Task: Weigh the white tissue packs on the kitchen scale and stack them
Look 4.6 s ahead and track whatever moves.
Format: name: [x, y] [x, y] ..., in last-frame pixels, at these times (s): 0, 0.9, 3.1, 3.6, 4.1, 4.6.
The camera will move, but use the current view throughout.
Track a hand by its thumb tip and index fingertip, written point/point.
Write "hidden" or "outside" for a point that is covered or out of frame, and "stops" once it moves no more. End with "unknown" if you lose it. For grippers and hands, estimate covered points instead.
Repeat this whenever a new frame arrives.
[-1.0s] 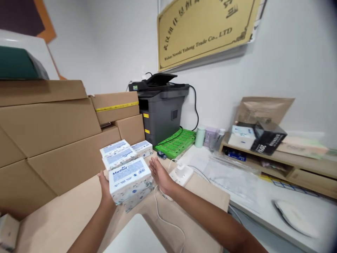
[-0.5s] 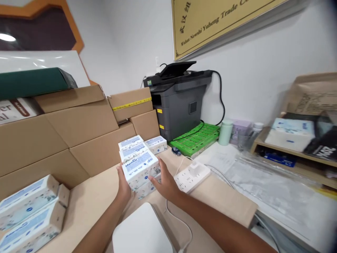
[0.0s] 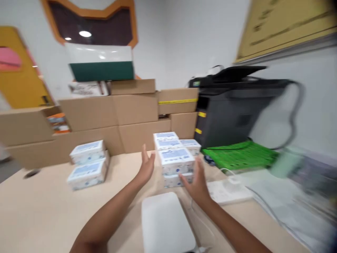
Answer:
white Manhua tissue pack: [88, 174] [87, 172] [173, 209] stops
left hand: [153, 151]/[145, 145] [65, 189]/[83, 169] [158, 250]/[145, 198] [159, 250]/[146, 199] [156, 247]/[146, 199] [159, 252]/[148, 199]
right hand: [182, 172]/[194, 157] [98, 166]/[98, 162] unknown

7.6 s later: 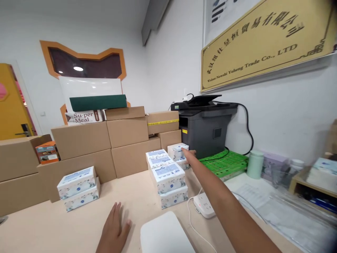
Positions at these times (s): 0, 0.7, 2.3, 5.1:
white Manhua tissue pack: [77, 182] [77, 182] [77, 182] [167, 225]
left hand: [127, 219]/[120, 205] [125, 218]/[119, 205] [124, 217]/[119, 204] [138, 232]/[142, 211]

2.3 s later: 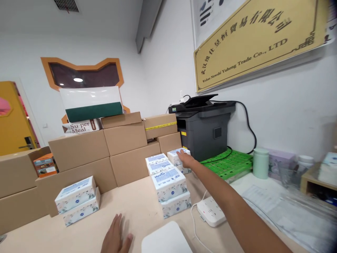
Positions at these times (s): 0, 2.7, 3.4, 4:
white Manhua tissue pack: [76, 194] [168, 239] [172, 247] outside
left hand: [124, 231]/[119, 217] [136, 250]/[141, 224] outside/[146, 231] outside/[131, 237]
right hand: [178, 163]/[177, 157] [190, 213]/[178, 209] outside/[183, 208] [202, 245]/[182, 208]

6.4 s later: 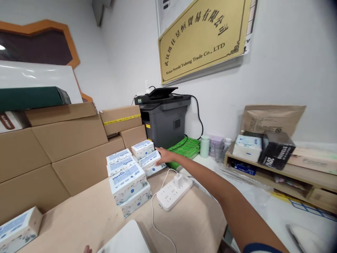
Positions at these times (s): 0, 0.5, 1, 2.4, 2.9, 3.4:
white Manhua tissue pack: [152, 163] [149, 166] [154, 173] stops
white Manhua tissue pack: [19, 231] [19, 231] [19, 231] outside outside outside
right hand: [156, 167]/[152, 148] [153, 167]/[152, 162] [154, 166]/[153, 162] outside outside/[148, 235] outside/[130, 214]

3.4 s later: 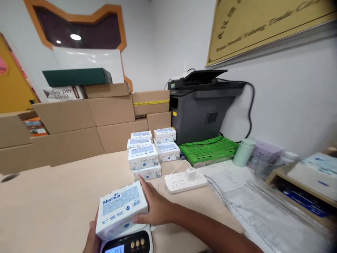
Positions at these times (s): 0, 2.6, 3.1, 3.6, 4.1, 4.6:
white Manhua tissue pack: [122, 210] [133, 206] [134, 206] [130, 207] stops
left hand: [92, 218]/[115, 201] [103, 202]/[123, 191] unknown
right hand: [133, 237]/[138, 177] [144, 229]/[147, 183] [148, 227]/[154, 177] [156, 217]/[155, 175] [167, 200]/[168, 167] [184, 190]/[185, 176]

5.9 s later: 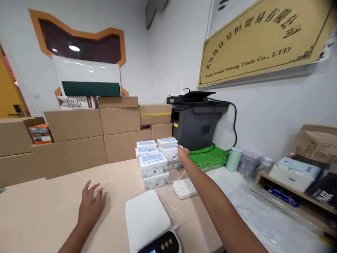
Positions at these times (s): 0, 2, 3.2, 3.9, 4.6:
white Manhua tissue pack: [154, 164] [154, 164] [154, 164] [154, 164] [153, 172]
left hand: [100, 186]/[100, 185] [128, 149]/[132, 148] [110, 177]/[118, 172] [106, 177]/[112, 172] [135, 208]/[135, 180]
right hand: [176, 143]/[178, 144] [169, 138]/[171, 137] [180, 170]/[181, 164] [191, 169]/[189, 165] [177, 181]/[170, 170]

